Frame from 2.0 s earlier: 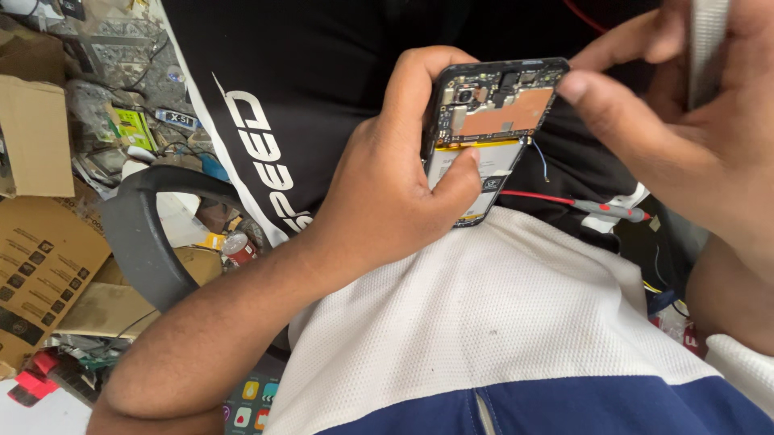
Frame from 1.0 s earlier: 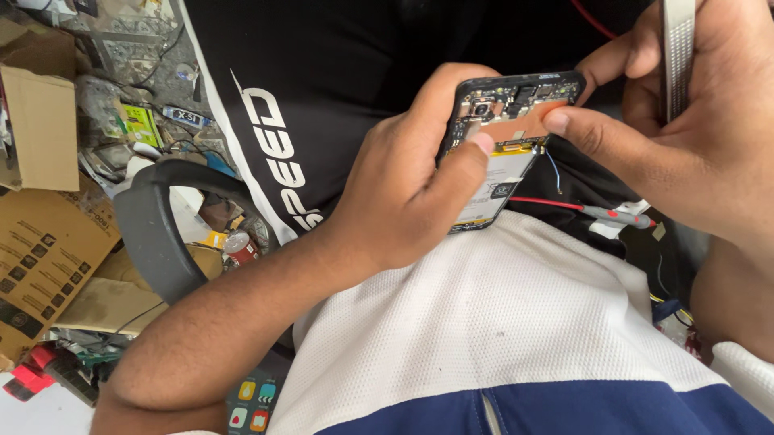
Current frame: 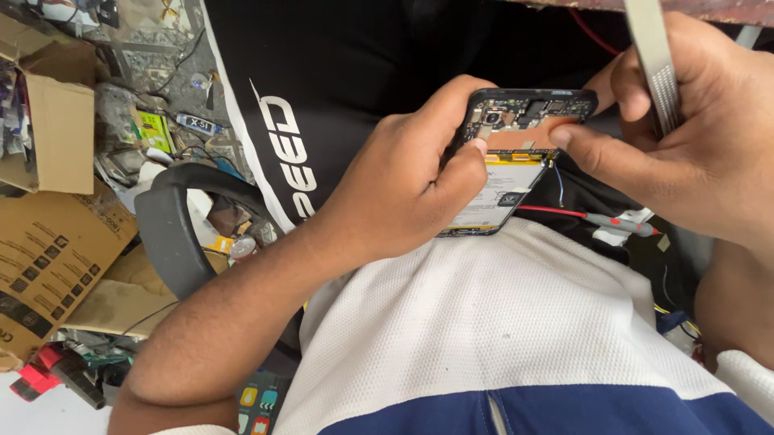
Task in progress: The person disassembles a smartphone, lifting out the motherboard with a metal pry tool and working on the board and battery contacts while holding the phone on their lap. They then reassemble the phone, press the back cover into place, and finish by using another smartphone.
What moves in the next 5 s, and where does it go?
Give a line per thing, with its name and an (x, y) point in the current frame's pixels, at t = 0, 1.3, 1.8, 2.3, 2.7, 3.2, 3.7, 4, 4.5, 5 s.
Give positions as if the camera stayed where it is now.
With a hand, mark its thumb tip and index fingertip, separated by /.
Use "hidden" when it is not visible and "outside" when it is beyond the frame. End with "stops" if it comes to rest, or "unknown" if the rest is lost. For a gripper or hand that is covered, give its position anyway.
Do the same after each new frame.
black smartphone with back cover removed: (512, 161) (521, 175) (521, 173) (520, 169) (520, 157) (515, 168) (510, 174) (516, 176) (519, 160) (513, 158)
curved metal tweezers: (654, 63) (699, 79) (690, 85) (686, 87) (679, 69) (676, 83) (676, 93) (677, 94) (646, 72) (623, 88)
left hand: (475, 147)/(500, 112) (487, 182)/(531, 129) (500, 188)/(519, 128) (492, 168)/(511, 119) (493, 160)/(504, 116) (511, 187)/(507, 121) (506, 183)/(497, 132) (512, 186)/(506, 128) (511, 169)/(502, 108) (507, 168)/(500, 103)
right hand: (572, 127)/(633, 111) (591, 140)/(652, 109) (586, 141)/(651, 111) (586, 136)/(640, 105) (580, 127)/(637, 95) (581, 142)/(636, 110) (575, 148)/(627, 110) (581, 148)/(630, 115) (560, 155)/(623, 95) (557, 166)/(618, 106)

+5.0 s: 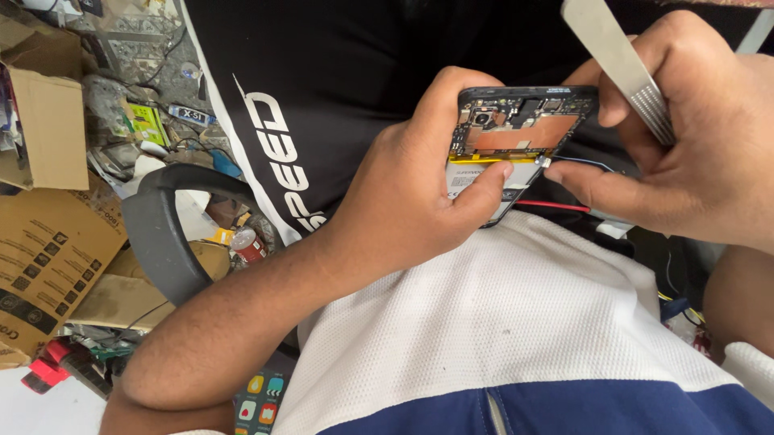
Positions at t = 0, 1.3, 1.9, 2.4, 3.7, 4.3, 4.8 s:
curved metal tweezers: (629, 77) (635, 79) (624, 66) (629, 54) (660, 58) stops
left hand: (505, 166)/(498, 98) (512, 170)/(505, 101) (503, 164)/(491, 101) (488, 140)/(498, 96) (465, 210)/(523, 85) stops
right hand: (558, 160)/(623, 98) (563, 149)/(624, 96) (547, 144)/(607, 90) (548, 135)/(613, 81) (547, 140)/(625, 66) (540, 140)/(619, 71) (537, 137)/(618, 73)

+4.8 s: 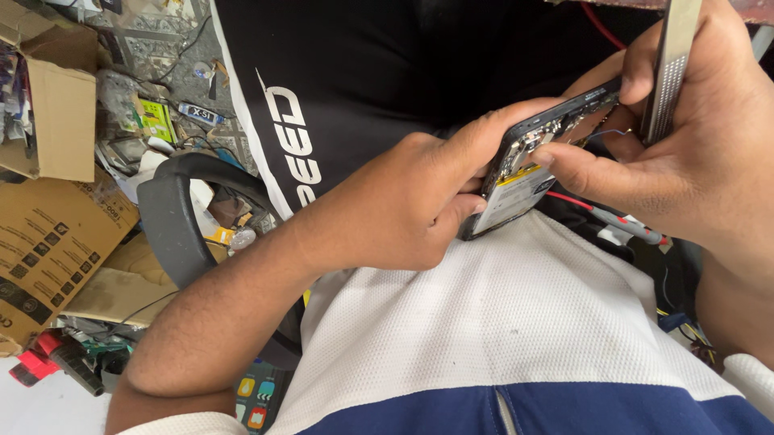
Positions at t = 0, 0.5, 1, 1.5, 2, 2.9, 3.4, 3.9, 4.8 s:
black smartphone with back cover removed: (528, 166) (530, 164) (531, 161) (532, 163) (529, 168) (529, 167) (530, 168) (530, 168) (557, 273)
curved metal tweezers: (670, 68) (673, 68) (672, 55) (677, 46) (673, 49) (671, 45) (672, 47) (675, 50) (741, 306)
left hand: (476, 206)/(544, 88) (479, 206)/(554, 88) (472, 200)/(544, 83) (471, 198)/(549, 87) (469, 201)/(548, 92) (468, 198)/(546, 95) (467, 197)/(544, 99) (469, 200)/(551, 91) outside
right hand: (551, 142)/(635, 80) (559, 149)/(646, 80) (542, 141)/(635, 73) (542, 151)/(643, 83) (543, 153)/(641, 88) (543, 150)/(639, 88) (543, 154)/(640, 92) (543, 154)/(639, 88) (628, 296)/(670, 364)

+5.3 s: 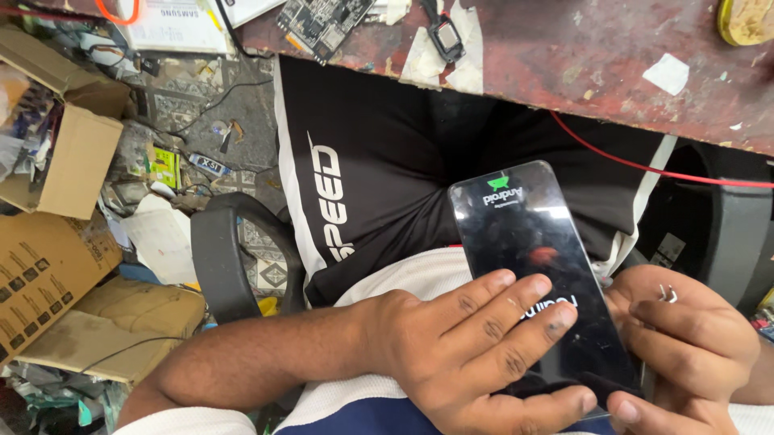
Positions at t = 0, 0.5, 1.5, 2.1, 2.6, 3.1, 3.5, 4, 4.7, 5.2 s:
black smartphone with back cover removed: (542, 288) (540, 274) (534, 257) (527, 269) (533, 271) (538, 278) (538, 277) (536, 275) (531, 260) (528, 259)
curved metal tweezers: (663, 302) (680, 340) (689, 76) stops
left hand: (540, 399)/(591, 381) (546, 379)/(596, 362) (537, 362)/(582, 342) (537, 382)/(584, 355) (540, 386)/(582, 366) (537, 403)/(580, 369) (530, 397)/(581, 374) (530, 400)/(579, 369) (537, 359)/(549, 339) (534, 342)/(540, 333)
right hand: (599, 284)/(630, 367) (626, 339)/(643, 331) (638, 215)/(655, 207) (581, 323)/(572, 337) (587, 328)/(593, 349) (581, 370)/(577, 370) (609, 388)/(648, 413) (600, 402)/(652, 391) (555, 312)/(563, 298) (543, 328)/(560, 308)

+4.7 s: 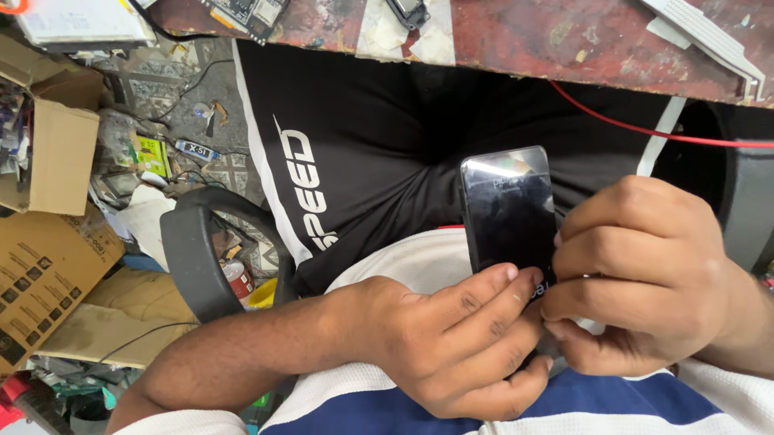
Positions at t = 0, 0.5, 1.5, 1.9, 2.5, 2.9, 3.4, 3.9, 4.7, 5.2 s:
black smartphone with back cover removed: (518, 254) (516, 249) (516, 240) (513, 242) (507, 233) (501, 226) (502, 227) (498, 224) (499, 222) (494, 218)
left hand: (524, 364)/(536, 342) (522, 342)/(529, 332) (522, 332)/(520, 316) (516, 327)/(512, 315) (513, 326)/(517, 310) (520, 326)/(511, 300) (524, 321)/(518, 299) (514, 316)/(514, 297) (525, 312)/(526, 299) (526, 317)/(520, 295)
right hand: (545, 309)/(552, 295) (533, 323)/(551, 301) (564, 314)/(585, 295) (540, 314)/(550, 296) (532, 310)/(552, 291) (583, 301)/(597, 285) (561, 287)/(587, 256) (553, 292)/(556, 276) (607, 294)/(623, 273) (534, 303)/(532, 279)

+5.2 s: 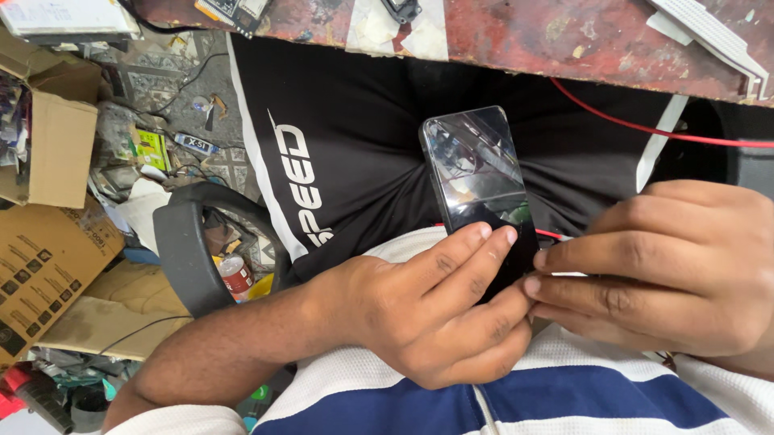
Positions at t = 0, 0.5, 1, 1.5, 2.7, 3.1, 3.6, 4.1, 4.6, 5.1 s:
black smartphone with back cover removed: (486, 217) (478, 208) (490, 220) (488, 216) (546, 257) (483, 206) (467, 203) (453, 174) (629, 151) outside
curved metal tweezers: (701, 25) (701, 25) (701, 25) (701, 25) (701, 25) outside hidden hidden hidden hidden
left hand: (517, 319)/(511, 297) (523, 310)/(516, 293) (519, 321)/(518, 312) (518, 318)/(523, 311) (479, 276)/(524, 269) (460, 222)/(448, 130) (447, 192)/(451, 123) (441, 182)/(402, 75) (478, 232)/(493, 164) (441, 169)/(439, 162)
right hand: (526, 304)/(523, 280) (538, 276)/(533, 261) (549, 272)/(579, 247) (520, 298)/(526, 269) (664, 106)/(711, 92) (697, 51)/(737, 18) unknown

